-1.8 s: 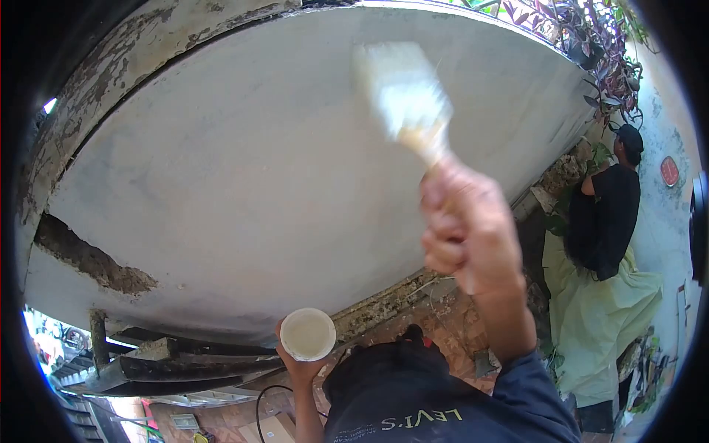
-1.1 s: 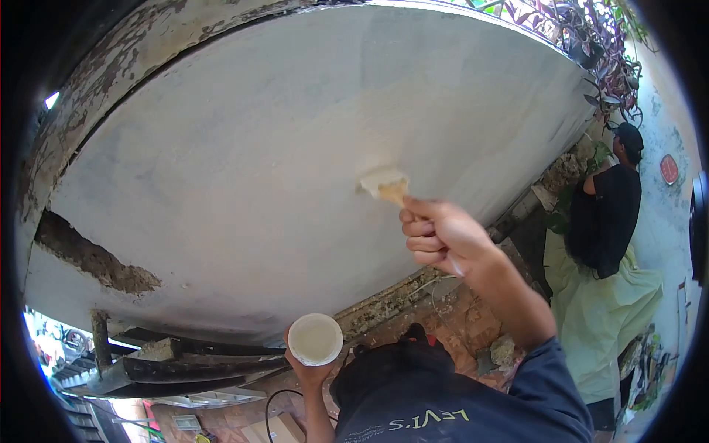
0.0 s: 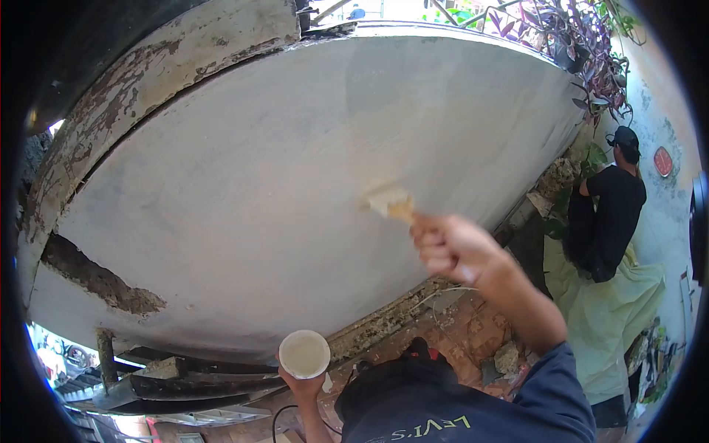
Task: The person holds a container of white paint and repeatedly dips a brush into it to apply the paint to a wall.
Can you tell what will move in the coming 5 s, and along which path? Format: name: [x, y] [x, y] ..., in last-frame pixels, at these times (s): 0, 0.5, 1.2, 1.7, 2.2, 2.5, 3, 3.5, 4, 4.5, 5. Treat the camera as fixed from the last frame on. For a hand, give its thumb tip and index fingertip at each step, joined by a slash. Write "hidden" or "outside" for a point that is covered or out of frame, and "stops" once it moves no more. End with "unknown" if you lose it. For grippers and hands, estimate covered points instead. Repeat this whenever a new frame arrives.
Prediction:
wooden paintbrush with red handle tip: [403, 213] [501, 49] [424, 131] [430, 212] [497, 75] [400, 236] [558, 80] [424, 248] [432, 228] [462, 163] [394, 276]
small white paint container: [304, 354] [309, 356] [307, 353] [305, 352] [303, 352] [305, 353] [312, 349] [326, 338] [378, 326] [381, 334] [352, 343]
left hand: [323, 362]/[281, 355] [327, 363]/[293, 348] [325, 359]/[293, 344] unknown
right hand: [415, 213]/[424, 231] [529, 77]/[524, 107] [439, 138]/[444, 176] [445, 224]/[452, 252] [527, 98]/[515, 154] [408, 237]/[423, 255] [586, 128]/[552, 144] [423, 255]/[426, 263] [436, 233]/[443, 253] [473, 167]/[476, 201] [397, 278]/[404, 290]

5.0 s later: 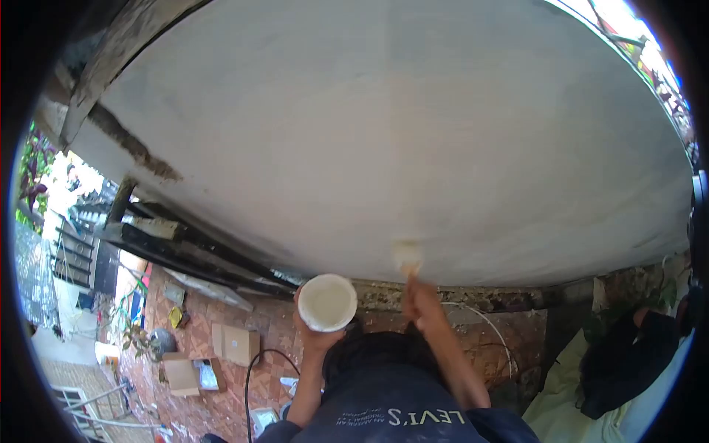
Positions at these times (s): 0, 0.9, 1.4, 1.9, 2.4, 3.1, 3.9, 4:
wooden paintbrush with red handle tip: [411, 270] [404, 300] [485, 237] [464, 246] [469, 266] [515, 244] hidden [659, 205]
small white paint container: [327, 303] [288, 294] [299, 306] [316, 299] [371, 306] [404, 313] [421, 317] [423, 318]
left hand: [347, 320]/[311, 290] [306, 309]/[268, 278] [318, 324]/[285, 289] [332, 316]/[297, 287] [386, 321]/[354, 294] [419, 323]/[386, 301] [436, 329]/[407, 303] [438, 330]/[412, 304]
right hand: [412, 274]/[410, 290] [406, 293]/[400, 301] [486, 251]/[460, 272] [468, 257]/[457, 284] [469, 274]/[454, 285] [518, 250]/[508, 275] unknown

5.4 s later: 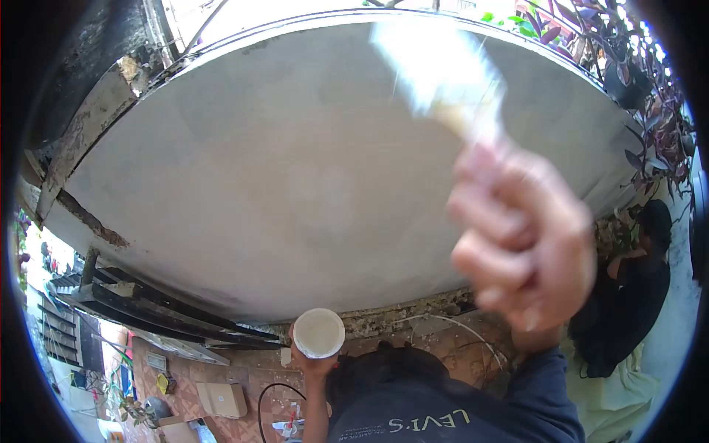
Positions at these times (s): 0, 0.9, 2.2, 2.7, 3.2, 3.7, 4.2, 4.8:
wooden paintbrush with red handle tip: [471, 120] [407, 94] [427, 84] [409, 113] [386, 242] [411, 231] [464, 168] [484, 187]
small white paint container: [319, 333] [311, 322] [296, 320] [300, 323] [298, 324] [303, 323] [322, 323] [336, 344]
left hand: [340, 342]/[301, 323] [322, 338]/[299, 307] [307, 336]/[285, 305] [311, 341]/[286, 308] [312, 339]/[284, 308] [320, 337]/[287, 307] [339, 336]/[306, 309] [359, 358]/[323, 336]
right hand: [486, 146]/[491, 188] [449, 109]/[451, 93] [409, 94]/[401, 67] [383, 116]/[375, 96] [392, 236]/[389, 231] [424, 225]/[424, 225] [469, 162]/[472, 166] [491, 183]/[488, 181]

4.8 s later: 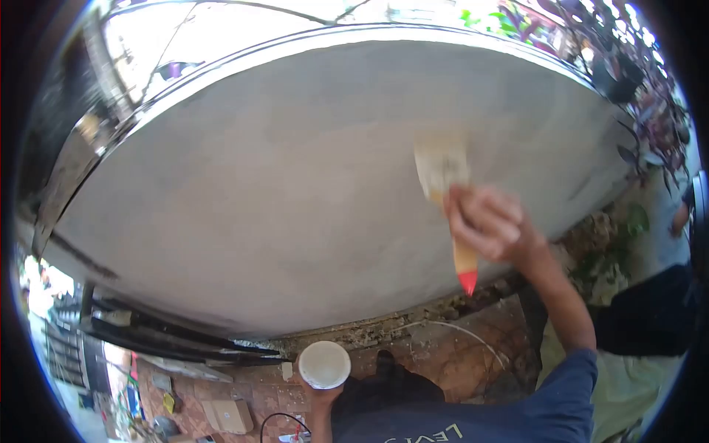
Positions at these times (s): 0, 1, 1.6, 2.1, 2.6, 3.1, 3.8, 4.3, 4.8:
wooden paintbrush with red handle tip: [454, 213] [305, 435] [302, 440] [339, 422] [454, 306] [524, 132] [498, 172] [465, 207] [422, 277]
small white paint container: [325, 365] [299, 421] [308, 431] [330, 412] [389, 357] [397, 350] [366, 348] [339, 351] [328, 353]
left hand: [349, 378]/[311, 358] [315, 427]/[285, 409] [324, 437]/[297, 419] [344, 420]/[314, 400] [401, 366]/[376, 347] [416, 356]/[391, 337] [386, 357]/[351, 335] [362, 361]/[315, 341] [353, 366]/[307, 349]
right hand: [462, 207]/[458, 207] [293, 435]/[293, 431] outside/[295, 435] [326, 424]/[335, 418] [448, 310]/[450, 298] [500, 140]/[505, 122] [487, 161]/[485, 150] [450, 195]/[450, 185] [431, 283]/[423, 274]

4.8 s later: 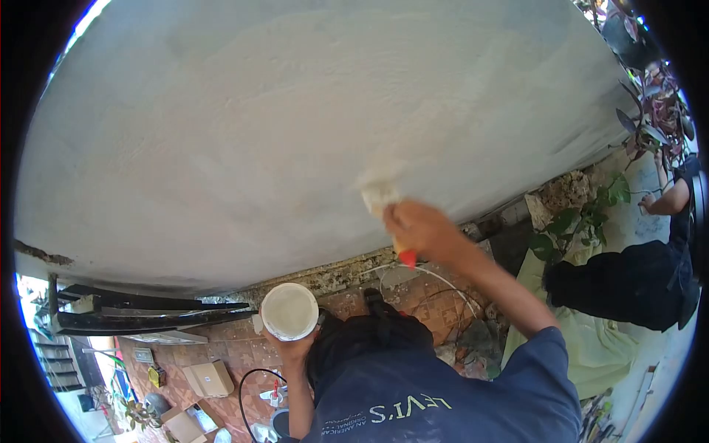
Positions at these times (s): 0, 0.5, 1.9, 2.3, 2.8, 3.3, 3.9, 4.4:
wooden paintbrush with red handle tip: [391, 221] [384, 253] [456, 208] [514, 110] [372, 250] [299, 338] outside outside
small white paint container: [289, 311] [295, 308] [345, 302] [338, 305] [270, 368] [222, 397] [215, 395] [210, 375]
left hand: [318, 324]/[265, 308] [319, 313]/[275, 302] [367, 308]/[322, 300] [358, 309]/[312, 298] [294, 359]/[258, 366] [235, 381]/[213, 386] [229, 364]/[206, 369] [229, 358]/[205, 361]
right hand: [402, 230]/[392, 218] [389, 250]/[388, 249] [459, 213]/[459, 212] [521, 127]/[521, 113] [370, 262]/[373, 254] [324, 366]/[308, 347] outside outside/[249, 441]

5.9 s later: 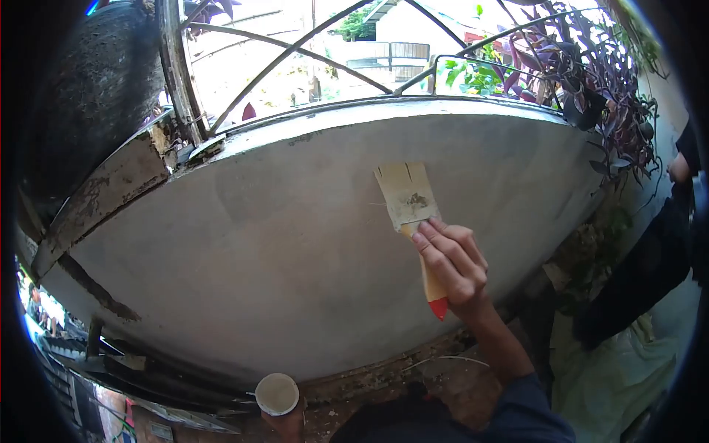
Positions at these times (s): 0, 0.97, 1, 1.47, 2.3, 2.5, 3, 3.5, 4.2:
wooden paintbrush with red handle tip: [419, 236] [460, 265] [456, 282] [532, 202] [555, 195] [537, 203] [550, 213] [541, 256] [540, 270]
small white paint container: [277, 394] [317, 384] [319, 384] [349, 372] [384, 383] [377, 389] [399, 385] [402, 380] [398, 389]
left hand: [303, 393]/[272, 384] [338, 379]/[308, 372] [340, 378]/[309, 371] [368, 364]/[338, 361] [406, 373]/[374, 377] [394, 381]/[366, 387] [408, 384]/[383, 379] [425, 373]/[396, 373] [419, 381]/[386, 386]
right hand: [422, 247]/[420, 234] [463, 276]/[467, 282] [459, 288]/[462, 292] [530, 221]/[538, 226] [551, 198]/[560, 197] [535, 207]/[543, 207] [545, 220]/[556, 213] [552, 261]/[546, 252] [549, 265]/[546, 264]

